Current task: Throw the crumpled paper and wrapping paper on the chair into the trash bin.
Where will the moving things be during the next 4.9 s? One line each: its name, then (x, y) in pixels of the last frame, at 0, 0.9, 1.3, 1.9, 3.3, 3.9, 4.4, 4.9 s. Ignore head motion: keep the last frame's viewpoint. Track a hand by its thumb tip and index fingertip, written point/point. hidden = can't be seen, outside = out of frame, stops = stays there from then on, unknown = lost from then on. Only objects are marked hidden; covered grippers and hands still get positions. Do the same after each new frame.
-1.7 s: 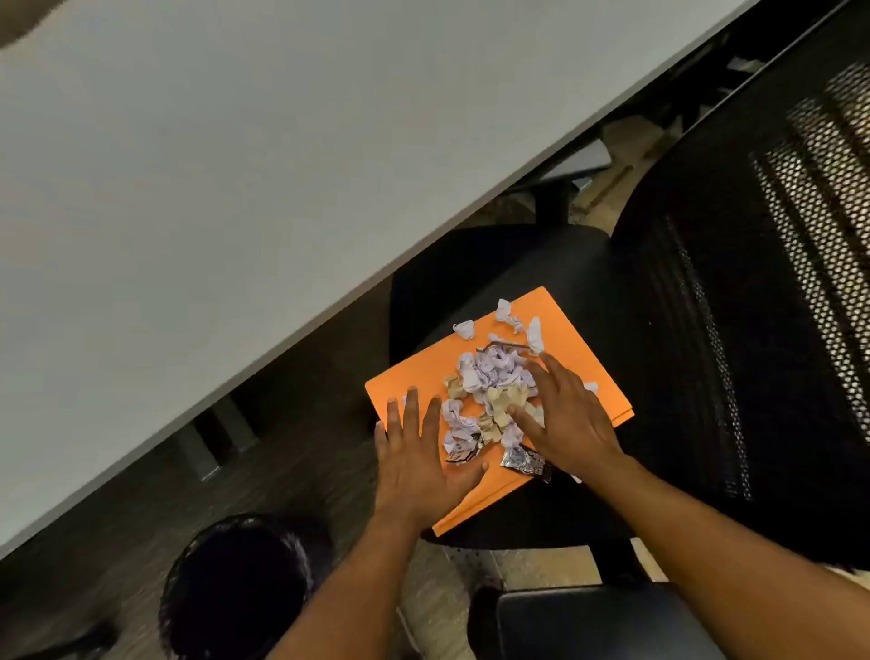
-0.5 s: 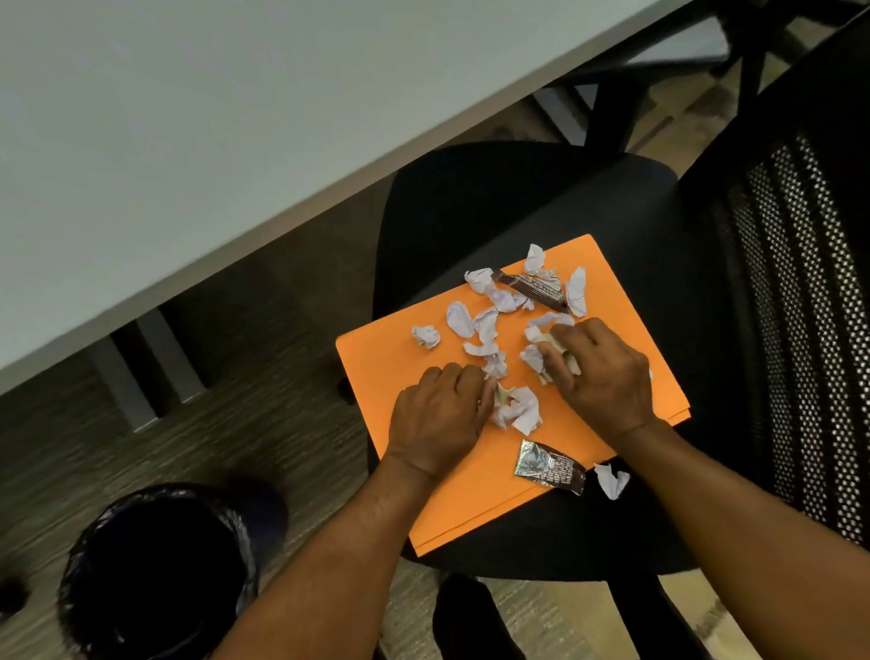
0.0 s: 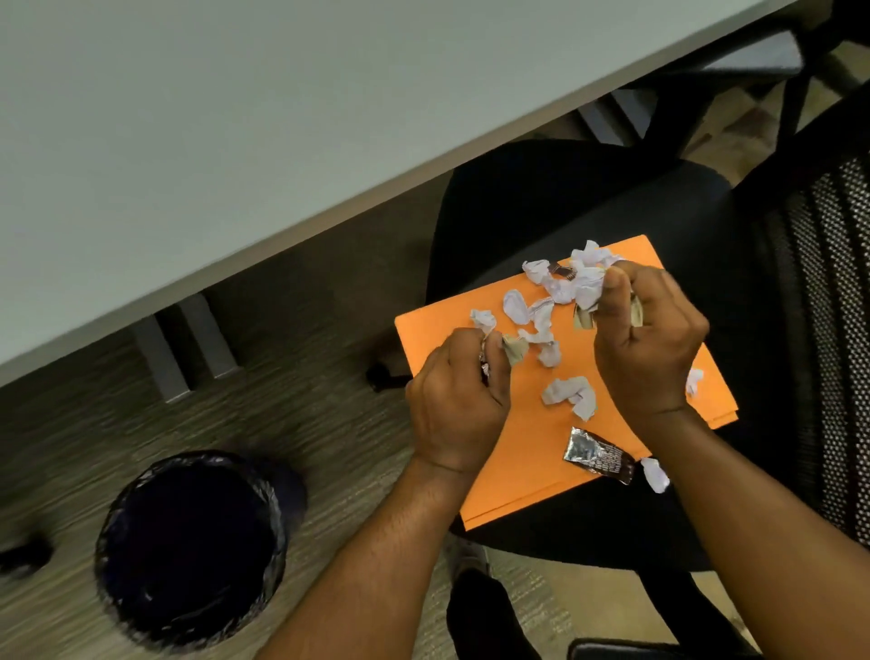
small bunch of white and beige crumpled paper: (500, 350) (86, 595) (151, 582) hidden hidden hidden hidden hidden
large bunch of white and beige crumpled paper: (594, 287) (114, 558) (154, 547) hidden hidden hidden hidden hidden
bunch of white crumpled paper: (536, 329) (536, 329) (536, 329) (536, 329) (536, 329) (550, 367) (565, 380) (581, 394)
silver foil wrapper: (598, 455) hidden hidden hidden (608, 444) (664, 351) (622, 393) (651, 374)
left hand: (488, 329)/(478, 349) (68, 594)/(84, 591) (143, 601)/(126, 583) (147, 588)/(141, 553) (564, 350)/(541, 283) (576, 346)/(555, 318) (604, 389)/(577, 386) (596, 363)/(569, 383)
right hand: (621, 269)/(606, 277) (100, 560)/(122, 538) (155, 591)/(169, 546) (160, 566)/(178, 508) (619, 460)/(610, 431) (666, 362)/(657, 348) (632, 398)/(643, 412) (666, 372)/(674, 399)

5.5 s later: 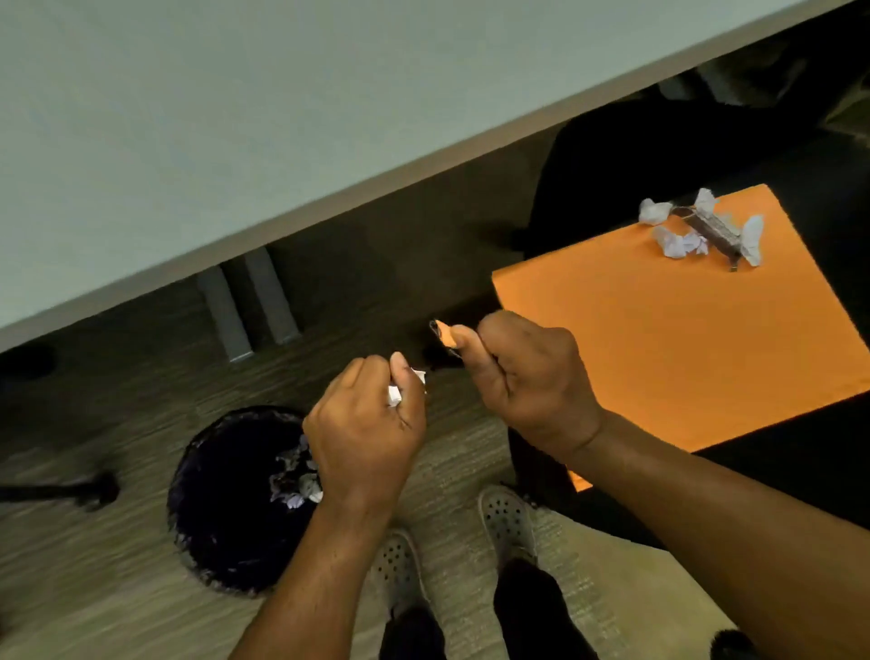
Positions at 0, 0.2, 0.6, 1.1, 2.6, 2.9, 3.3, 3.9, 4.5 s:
bunch of white crumpled paper: (400, 392) (266, 470) (187, 516) (215, 530) hidden hidden hidden hidden hidden
silver foil wrapper: (443, 335) (279, 424) (209, 501) hidden hidden hidden hidden hidden hidden
brown candy wrapper: (711, 231) (711, 231) (711, 231) (711, 231) (711, 231) (701, 223) (739, 236) (639, 264) hidden
left hand: (391, 356)/(391, 398) (251, 441)/(265, 477) (159, 528)/(185, 534) (209, 551)/(190, 524) (665, 296)/(647, 210) (697, 261)/(675, 197) (699, 240)/(664, 237) (538, 244)/(519, 300) (184, 473)/(194, 520)
right hand: (467, 320)/(484, 356) (287, 413)/(320, 426) (204, 486)/(240, 491) (224, 536)/(229, 486) (719, 229)/(761, 183) (695, 227)/(697, 195) (743, 236)/(736, 242) (621, 217)/(621, 270) (226, 425)/(264, 452)

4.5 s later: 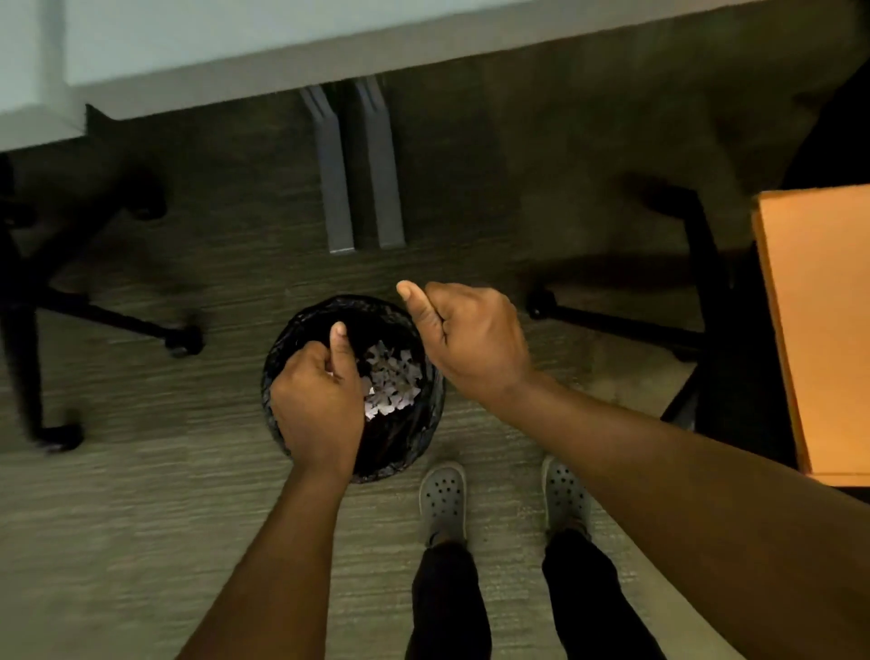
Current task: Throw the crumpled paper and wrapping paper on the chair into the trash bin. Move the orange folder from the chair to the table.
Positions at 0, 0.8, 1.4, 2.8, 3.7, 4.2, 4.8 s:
orange folder: (826, 333) (826, 333) (826, 333) outside hidden hidden outside
left hand: (334, 329)/(334, 381) (330, 417)/(309, 395) (547, 338)/(525, 302) unknown
right hand: (409, 284)/(439, 327) (346, 399)/(367, 361) (560, 300)/(571, 265) unknown

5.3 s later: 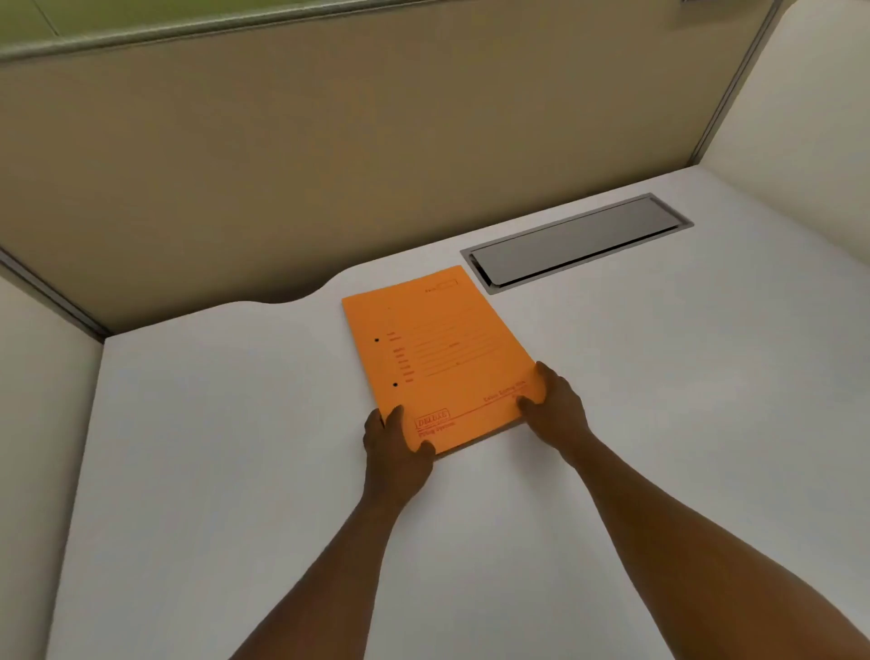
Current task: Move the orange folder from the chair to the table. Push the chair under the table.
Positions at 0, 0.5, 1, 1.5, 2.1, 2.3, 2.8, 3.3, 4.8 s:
orange folder: (438, 358) (425, 325) stops
left hand: (426, 444)/(395, 408) (420, 408)/(384, 374) (410, 410)/(363, 377) (419, 625)/(382, 570) outside unknown
right hand: (516, 393)/(531, 372) (481, 379)/(508, 340) (482, 387)/(519, 341) (495, 605)/(532, 530) outside unknown

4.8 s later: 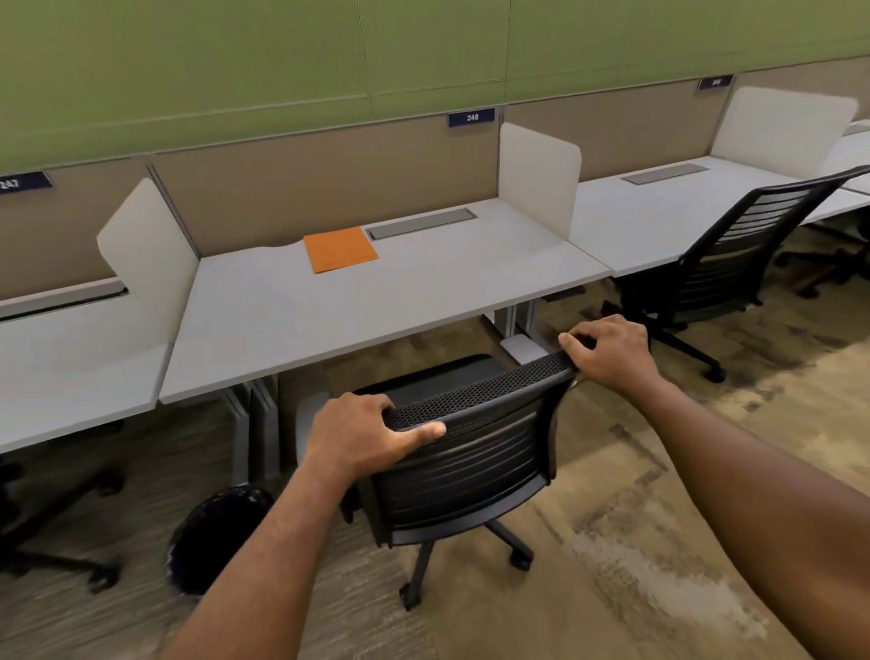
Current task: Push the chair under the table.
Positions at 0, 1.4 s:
black mesh-back office chair: (455, 456) (409, 383)
left hand: (440, 420)/(391, 425) (342, 285)/(305, 284)
right hand: (564, 334)/(564, 342) (466, 250)/(483, 274)

